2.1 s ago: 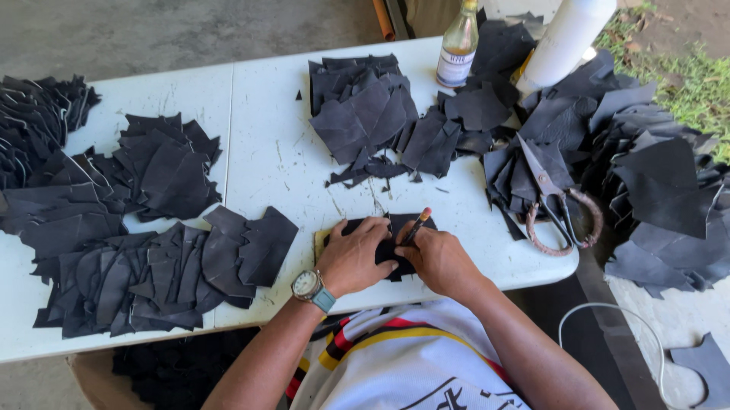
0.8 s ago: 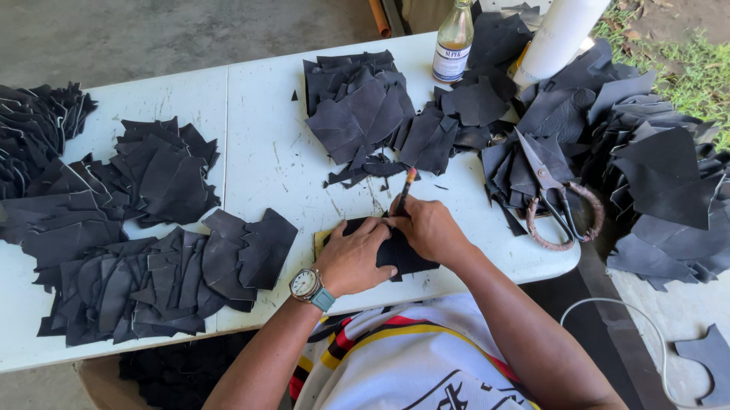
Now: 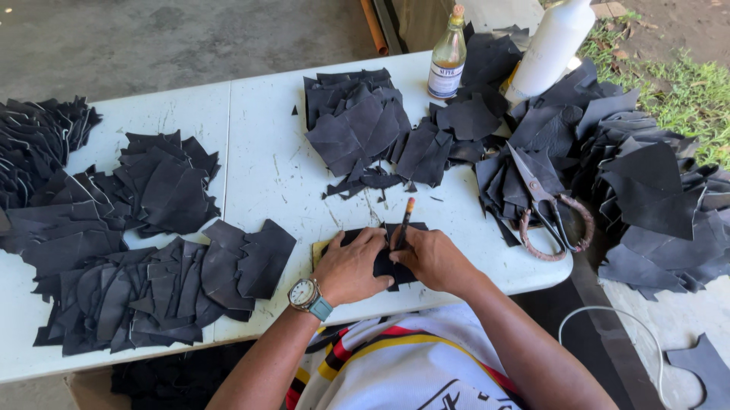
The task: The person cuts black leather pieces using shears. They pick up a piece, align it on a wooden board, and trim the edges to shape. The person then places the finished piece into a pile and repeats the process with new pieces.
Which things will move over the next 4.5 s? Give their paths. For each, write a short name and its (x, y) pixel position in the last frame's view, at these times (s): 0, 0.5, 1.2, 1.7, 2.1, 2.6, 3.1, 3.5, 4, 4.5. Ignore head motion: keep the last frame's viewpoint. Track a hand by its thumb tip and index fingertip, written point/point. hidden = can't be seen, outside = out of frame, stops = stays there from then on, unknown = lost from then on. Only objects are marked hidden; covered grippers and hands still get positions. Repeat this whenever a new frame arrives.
black pencil with eraser: (405, 222) (401, 224) (461, 220) stops
large shears with wrapped handles: (540, 196) (540, 196) (540, 196) (554, 206) (497, 219) (464, 226) (444, 239) (445, 241) (453, 243) (456, 243)
gray-black leather piece: (401, 253) (403, 249) (418, 260) (397, 199) (406, 195) (383, 184) (401, 161) (402, 165) (412, 184) (421, 190)
black leather piece: (356, 239) (355, 236) (380, 279) (415, 282) stops
left hand: (389, 279)/(381, 236) (389, 279)/(380, 240) (409, 248)/(411, 224) (390, 221)/(382, 206) (410, 225)/(391, 199) (407, 214)/(402, 190) (424, 196)/(420, 162) (422, 201)/(418, 165) (434, 221)/(432, 185) (429, 204)/(423, 167)
right hand: (395, 256)/(396, 246) (394, 257)/(396, 247) (501, 215)/(508, 198) (552, 242)/(572, 219) (452, 248)/(450, 245) (438, 241)/(438, 257) (419, 262)/(431, 267) (419, 259)/(427, 270) (424, 258)/(430, 266) (426, 259)/(435, 278)

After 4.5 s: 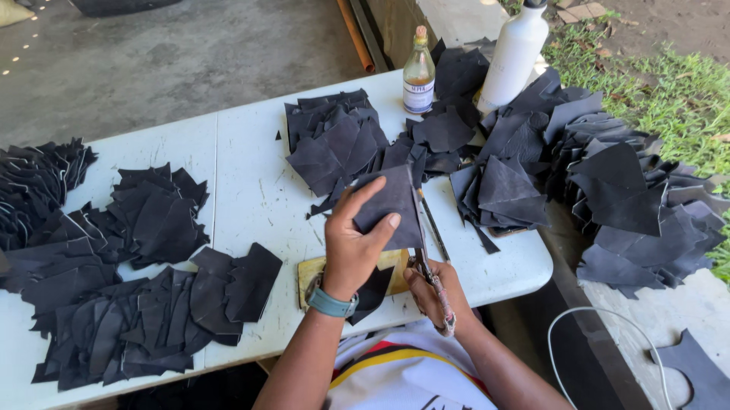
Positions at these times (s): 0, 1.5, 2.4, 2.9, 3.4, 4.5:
large shears with wrapped handles: (422, 256) (463, 240) (451, 244) stops
gray-black leather piece: (386, 206) (398, 257) (425, 234) (410, 266) (372, 247) (241, 286)
black leather piece: (372, 293) (372, 293) (304, 273) (361, 262) hidden hidden
left hand: (395, 219)/(386, 184) (396, 257)/(387, 200) (332, 263)/(325, 245) (379, 248)/(373, 242) (363, 254)/(352, 236) (344, 290)/(322, 254)
right hand: (407, 272)/(416, 290) (468, 270)/(487, 248) (430, 218)/(421, 216) (399, 227)/(383, 233) (377, 263)/(375, 240) (407, 271)/(403, 259)

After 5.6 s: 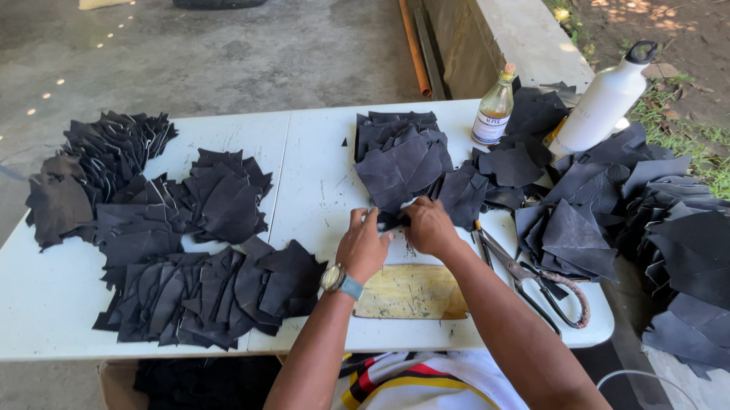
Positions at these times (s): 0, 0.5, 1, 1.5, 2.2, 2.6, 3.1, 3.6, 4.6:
bunch of black leather scraps: (391, 221) (395, 243) (387, 235) (406, 206) (551, 335) hidden hidden hidden hidden
small black leather scrap: hidden hidden hidden hidden (414, 209) (417, 206) (467, 244) hidden hidden
left hand: (390, 237)/(374, 213) (373, 235)/(368, 223) (375, 236)/(377, 212) (374, 240)/(366, 214) (400, 221)/(401, 216) (420, 222)/(415, 217) (458, 246)/(465, 238) (371, 224)/(378, 218) (390, 233)/(385, 232)
right hand: (408, 229)/(404, 210) (415, 249)/(410, 227) (374, 254)/(384, 220) (399, 215)/(409, 199) (608, 362)/(548, 299) (479, 258)/(472, 245) (555, 291)/(540, 279) (502, 293)/(494, 270) (398, 241)/(394, 225)

